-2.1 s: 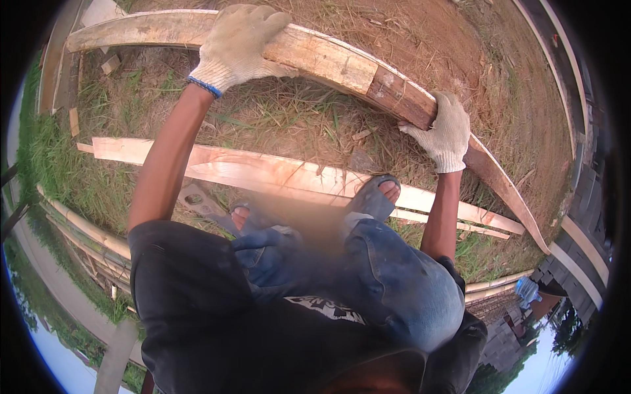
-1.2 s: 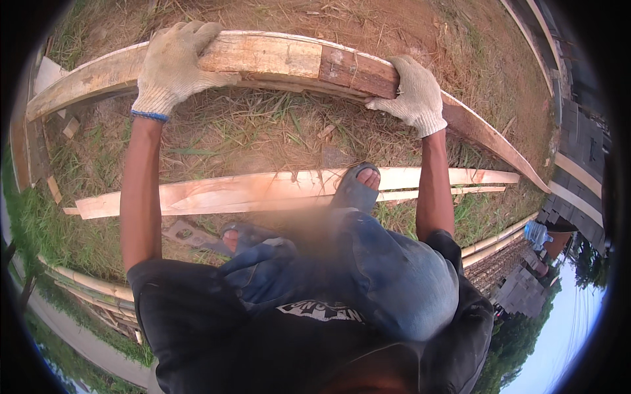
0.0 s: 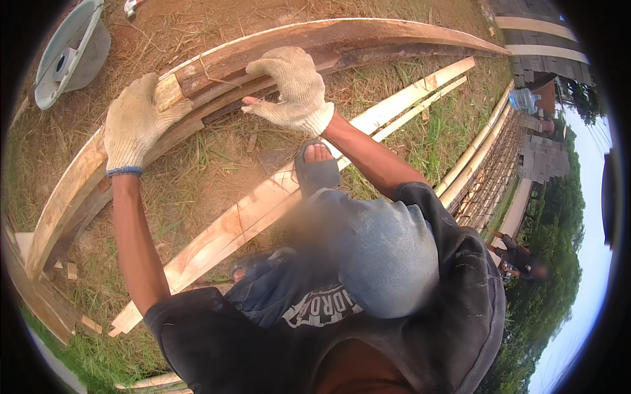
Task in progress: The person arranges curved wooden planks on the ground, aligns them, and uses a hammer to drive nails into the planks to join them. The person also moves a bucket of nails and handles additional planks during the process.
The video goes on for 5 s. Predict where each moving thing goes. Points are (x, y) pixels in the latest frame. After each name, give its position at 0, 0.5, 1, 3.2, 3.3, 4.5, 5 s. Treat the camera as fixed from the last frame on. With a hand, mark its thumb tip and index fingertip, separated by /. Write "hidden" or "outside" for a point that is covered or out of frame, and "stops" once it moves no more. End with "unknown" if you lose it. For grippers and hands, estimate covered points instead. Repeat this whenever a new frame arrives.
long wooden plank assembly: (183, 91) (169, 93) (166, 97) (170, 100) (170, 100) (177, 104) (180, 107)
small wooden block: (252, 143) (255, 139) (296, 89) (303, 91) (302, 90) (305, 93) (312, 90)
left hand: (179, 105)/(151, 89) (174, 109)/(146, 89) (169, 111)/(142, 90) (174, 116)/(145, 96) (176, 115)/(146, 95) (174, 124)/(148, 85) (170, 126)/(148, 85)
right hand: (245, 116)/(239, 74) (259, 150)/(255, 130) (292, 94)/(310, 79) (289, 95)/(298, 92) (289, 94)/(297, 92) (295, 105)/(307, 90) (296, 104)/(305, 93)

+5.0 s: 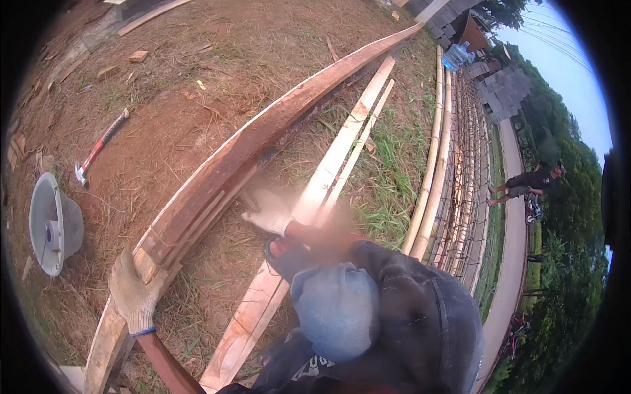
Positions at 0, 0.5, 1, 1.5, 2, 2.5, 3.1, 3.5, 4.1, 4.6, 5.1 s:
long wooden plank assembly: (156, 258) (150, 265) (149, 262) (156, 263) (160, 257) (171, 256) (174, 265) (183, 250) (170, 252) (157, 247) (157, 240)
red-handled claw hammer: (98, 150) (98, 150) (98, 150) (98, 150) (98, 150) (98, 150) (118, 171) (153, 188) (305, 287) (233, 310) (231, 307)
small wooden block: (247, 200) (248, 204) (248, 204) (255, 201) (234, 210) stops
left hand: (155, 276)/(125, 249) (158, 278)/(113, 251) (153, 277)/(115, 250) (161, 287)/(125, 251) (162, 292)/(118, 260) (159, 302)/(118, 277) (159, 310)/(128, 286) (153, 307)/(133, 281) (152, 312)/(135, 287) (141, 300)/(121, 276) (147, 302)/(126, 273)
right hand: (244, 213)/(249, 197) (240, 222)/(242, 202) (242, 224)/(244, 202) (251, 224)/(252, 202) (254, 160)/(256, 139) (111, 146)/(101, 131) (125, 175)/(135, 167) (174, 201)/(177, 188) (288, 313)/(306, 301) (222, 328)/(236, 321) (216, 324)/(233, 322)

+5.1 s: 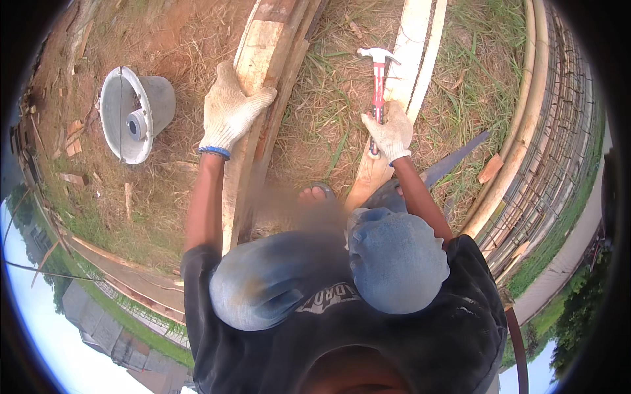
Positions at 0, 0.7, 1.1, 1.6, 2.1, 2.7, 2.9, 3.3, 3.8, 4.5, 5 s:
long wooden plank assembly: (270, 24) (277, 24) (282, 18) (284, 19) (289, 19) stops
red-handled claw hammer: (379, 93) (377, 91) (385, 90) (397, 87) (396, 85) (394, 89) (395, 89) (388, 94) (384, 95) (380, 96) (377, 97)
left hand: (275, 91)/(241, 75) (265, 88)/(240, 66) (274, 86)/(237, 58) (237, 104)/(220, 88) (100, 122)/(106, 115) (149, 84)/(148, 84) (150, 80)/(150, 78) (147, 88)/(142, 89) (136, 90)/(132, 90) (274, 160)/(276, 156) (257, 163)/(281, 137)
right hand: (365, 116)/(384, 112) (372, 115)/(383, 105) (369, 113)/(383, 109) (384, 114)/(399, 112) (386, 112)/(400, 111) (384, 114)/(398, 109) (385, 116)/(399, 113) (377, 119)/(394, 117) (374, 119)/(392, 115) (370, 117)/(387, 112) (370, 116)/(387, 106)

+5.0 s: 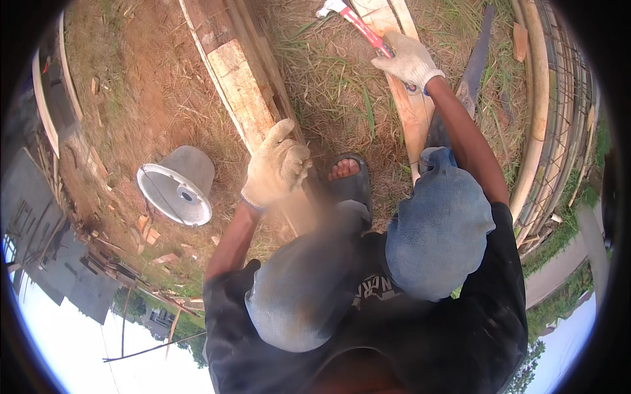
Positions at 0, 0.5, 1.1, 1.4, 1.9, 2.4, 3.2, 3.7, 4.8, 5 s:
red-handled claw hammer: (371, 37) (390, 31) (386, 54) (374, 79) (361, 90) (308, 93) (342, 89) (342, 102) (303, 112) (305, 110)
small metal nail: hidden hidden hidden hidden (321, 157) (331, 154) (351, 146) (289, 120) hidden hidden
left hand: (305, 166)/(307, 134) (318, 159)/(316, 151) (327, 149)/(329, 137) (341, 168)/(340, 155) (334, 151)/(326, 142) (318, 156)/(311, 148) (343, 149)/(347, 137) (284, 119)/(284, 110) (281, 123)/(283, 121) (279, 123)/(280, 119)
right hand: (376, 59)/(384, 39) (399, 54)/(412, 45) (380, 64)/(388, 68) (362, 89)/(364, 90) (338, 105)/(345, 101) (288, 135)/(311, 108) (323, 105)/(330, 104) (329, 118)/(335, 117) (285, 144)/(304, 128) (284, 146)/(303, 129)

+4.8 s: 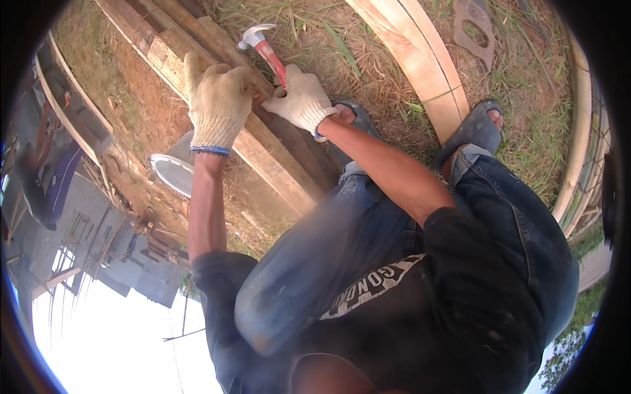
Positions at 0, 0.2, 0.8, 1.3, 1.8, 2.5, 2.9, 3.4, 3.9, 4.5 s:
left hand: (242, 87)/(244, 84) (242, 87)/(243, 83) (244, 87)/(242, 82) (249, 93)/(243, 90) (239, 81)/(237, 76) (194, 35)/(191, 34) (193, 34)/(189, 31) (196, 30)/(193, 21) (196, 32)/(194, 16) (194, 28)/(189, 17)
right hand: (265, 107)/(286, 86) (263, 109)/(284, 87) (269, 116)/(286, 93) stops

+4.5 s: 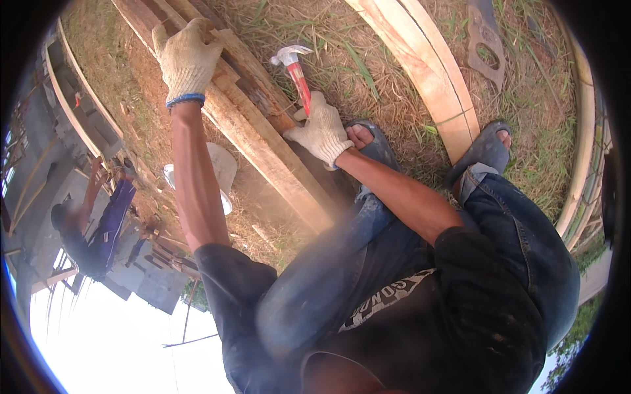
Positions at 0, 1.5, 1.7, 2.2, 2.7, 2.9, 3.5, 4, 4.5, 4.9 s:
red-handled claw hammer: (303, 89) (293, 79) (293, 75) (267, 54) (261, 56) (262, 55) (271, 51) (313, 46) (300, 48) (285, 38)
left hand: (215, 37)/(210, 25) (219, 29)/(214, 31) (218, 30)/(213, 31) (217, 35)/(203, 10) (220, 33)/(204, 11) (218, 33)/(206, 10) (216, 34)/(208, 13) (229, 42)/(198, 7) (236, 75)/(175, 82) (241, 74)/(179, 77)
right hand: (287, 134)/(307, 109) (283, 122)/(302, 96) (283, 105)/(300, 89) (262, 82)/(273, 69) (263, 81)/(275, 69) (265, 80)/(276, 68) (273, 75)/(281, 62) (310, 70)/(317, 61) (294, 74)/(306, 65) (267, 74)/(281, 62)

